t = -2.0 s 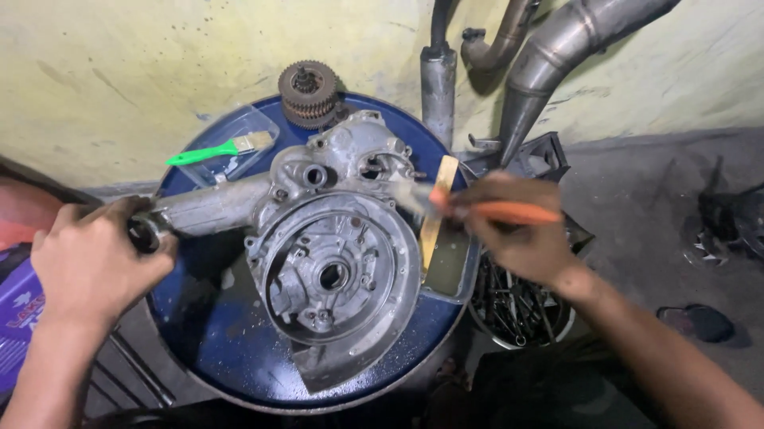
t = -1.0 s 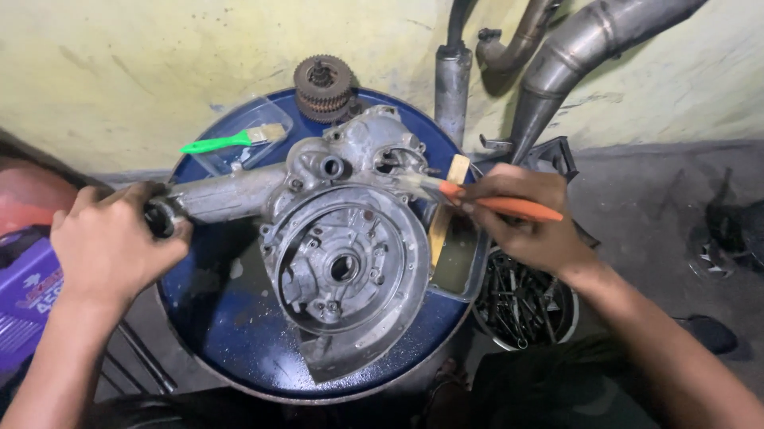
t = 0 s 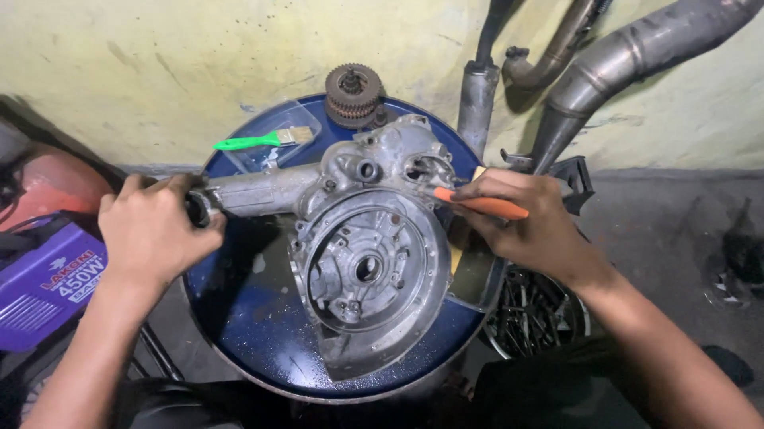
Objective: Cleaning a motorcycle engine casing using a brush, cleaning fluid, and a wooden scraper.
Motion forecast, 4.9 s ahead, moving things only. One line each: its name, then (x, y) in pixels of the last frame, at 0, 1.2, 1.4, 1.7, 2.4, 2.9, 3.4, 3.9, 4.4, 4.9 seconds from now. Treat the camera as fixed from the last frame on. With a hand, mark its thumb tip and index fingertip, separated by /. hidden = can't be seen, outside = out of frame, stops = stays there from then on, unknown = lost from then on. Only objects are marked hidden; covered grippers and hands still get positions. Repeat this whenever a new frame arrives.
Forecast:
orange-handled paintbrush: (466, 200) (431, 104) (412, 90) (447, 73) (444, 103) (449, 138) (338, 123) (278, 121) (287, 139) (268, 147)
left hand: (212, 218)/(186, 179) (223, 218)/(204, 186) (221, 216)/(204, 188) (214, 211)/(194, 182) (217, 216)/(204, 188) (222, 220)/(206, 190) (211, 211)/(197, 187) stops
right hand: (465, 218)/(454, 203) (423, 99)/(419, 105) (402, 91)/(398, 93) (441, 66)/(440, 74) (431, 105)/(438, 113) (432, 136)/(434, 140) (327, 127)/(342, 119) (274, 130)/(280, 117) (286, 144)/(289, 130) (270, 151)/(271, 141)

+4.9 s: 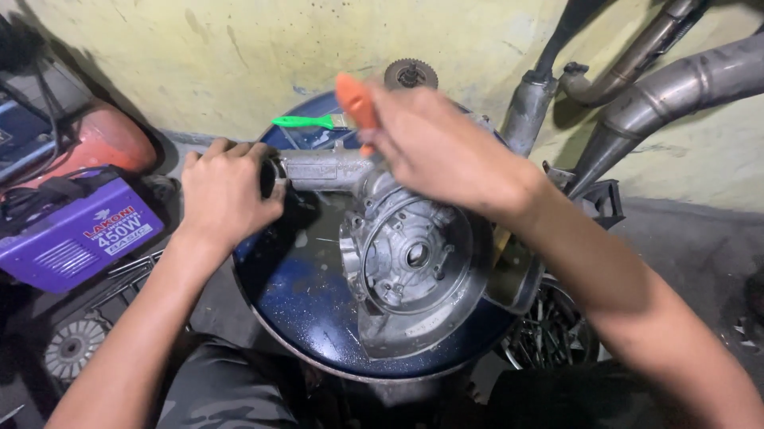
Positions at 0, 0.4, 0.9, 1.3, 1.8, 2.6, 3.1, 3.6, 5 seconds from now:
orange-handled paintbrush: (363, 122) (303, 181) (300, 173) (301, 165) (306, 193) (294, 182) (455, 223) (440, 290) (548, 253)
left hand: (272, 183)/(261, 152) (270, 182)/(262, 153) (274, 182)/(260, 148) (274, 186)/(260, 151) (277, 183)/(265, 152) (279, 185)/(263, 155) (276, 181)/(264, 150) (275, 186)/(268, 153) (257, 193)/(257, 145)
right hand: (367, 124)/(364, 116) (331, 200)/(323, 191) (329, 192)/(313, 180) (319, 188)/(312, 154) (301, 205)/(296, 185) (308, 203)/(299, 174) (441, 243)/(435, 220) (439, 302)/(447, 302) (536, 238)/(544, 260)

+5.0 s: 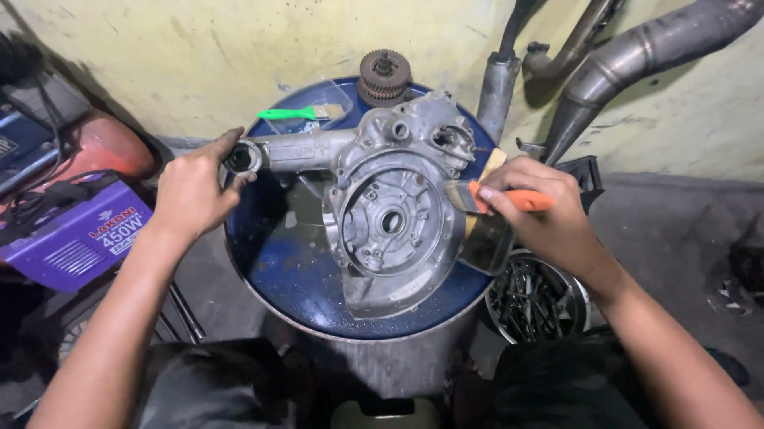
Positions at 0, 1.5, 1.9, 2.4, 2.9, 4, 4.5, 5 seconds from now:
orange-handled paintbrush: (495, 199) (459, 268) (436, 306) (416, 318) (373, 327) (343, 310) (318, 306) (280, 311)
right hand: (484, 186)/(493, 206) (447, 273)/(449, 256) (430, 301)/(436, 312) (410, 322)/(413, 328) (370, 319)/(375, 329) (328, 311)/(335, 296) (311, 293)/(316, 283) (279, 302)/(280, 308)

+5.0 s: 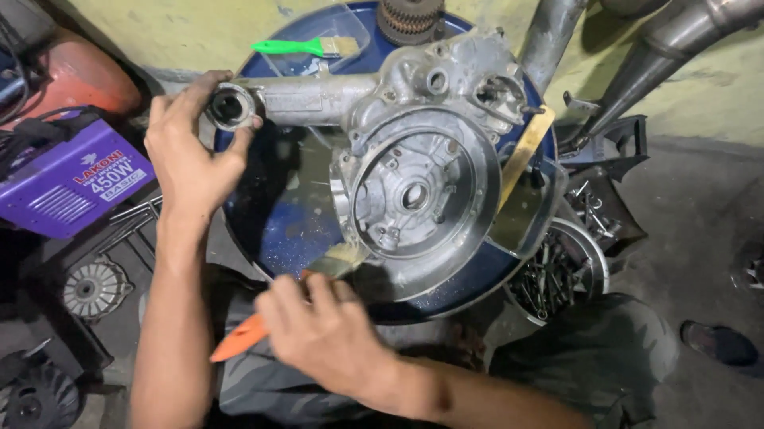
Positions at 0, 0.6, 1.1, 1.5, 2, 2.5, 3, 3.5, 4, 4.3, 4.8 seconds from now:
orange-handled paintbrush: (286, 304) (264, 257) (295, 281) (370, 313) (426, 314) (394, 339) (401, 328) (434, 330) (451, 327) (457, 304) (443, 291)
silver metal engine casing: (409, 161) (408, 157) (411, 157) (409, 161) (406, 160) (409, 167) (411, 159) (404, 164) (423, 173) (415, 163) (392, 157)
left hand: (243, 129)/(225, 77) (242, 126)/(221, 74) (243, 128)/(223, 76) (242, 130)/(222, 80) (237, 129)/(211, 75) (312, 264)/(307, 244) (347, 275)/(350, 261) (350, 266)/(345, 261) (383, 312)/(373, 279) (376, 285)/(363, 239) (382, 278)/(362, 218)
right hand: (286, 293)/(287, 302) (275, 247)/(267, 255) (296, 269)/(296, 269) (368, 308)/(361, 299) (417, 321)/(420, 305) (382, 342)/(385, 331) (398, 340)/(389, 324) (430, 342)/(424, 323) (448, 332)/(442, 318) (455, 313)/(445, 300) (443, 305)/(428, 286)

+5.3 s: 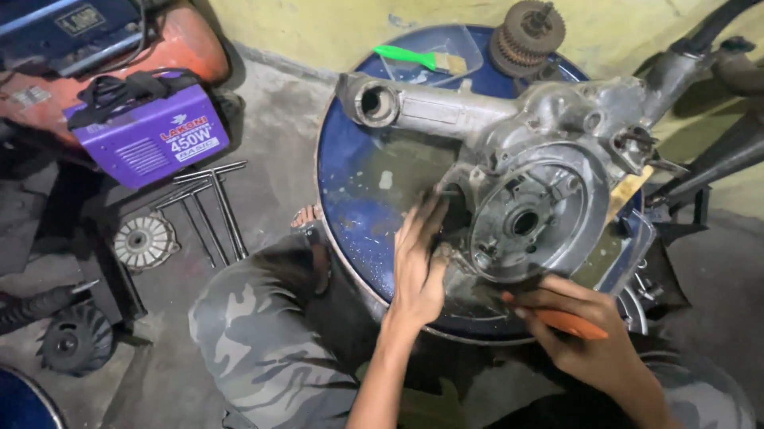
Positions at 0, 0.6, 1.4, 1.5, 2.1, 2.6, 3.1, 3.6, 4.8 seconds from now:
orange-handled paintbrush: (535, 312) (536, 328) (530, 349) (531, 352) (532, 352) (560, 342) (603, 239) (605, 219) (570, 234)
silver metal engine casing: (525, 181) (516, 190) (513, 195) (511, 195) (504, 194) (511, 190) (521, 194) (524, 185) (527, 195)
left hand: (451, 251)/(447, 203) (461, 242)/(468, 231) (465, 215)/(463, 222) (460, 203)/(468, 217) (465, 197)/(469, 196) (450, 216)/(438, 234) (462, 214)/(456, 196) (485, 204)/(502, 163) (471, 191)/(490, 149)
right hand: (525, 318)/(511, 306) (527, 337)/(513, 323) (525, 364)/(513, 348) (523, 365)/(510, 349) (522, 362)/(514, 347) (546, 356)/(537, 333) (587, 245)/(582, 239) (590, 229)/(613, 218) (549, 246)/(555, 230)

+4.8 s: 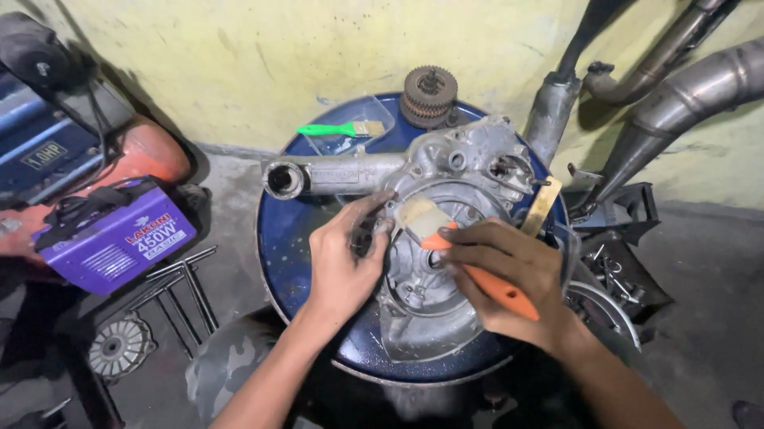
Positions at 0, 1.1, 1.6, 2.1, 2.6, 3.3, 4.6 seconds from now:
orange-handled paintbrush: (463, 256) (509, 231) (533, 229) (489, 233) (543, 245) (596, 252) (551, 219)
left hand: (381, 233)/(386, 195) (378, 218)/(390, 197) (383, 240)/(383, 198) (396, 258)/(406, 216) (390, 265)/(406, 230) (395, 260)/(405, 232) (399, 249)/(413, 224)
right hand: (452, 270)/(446, 256) (500, 239)/(496, 223) (516, 234)/(519, 222) (482, 247)/(468, 231) (538, 262)/(529, 247) (579, 266)/(582, 244) (554, 202)/(562, 201)

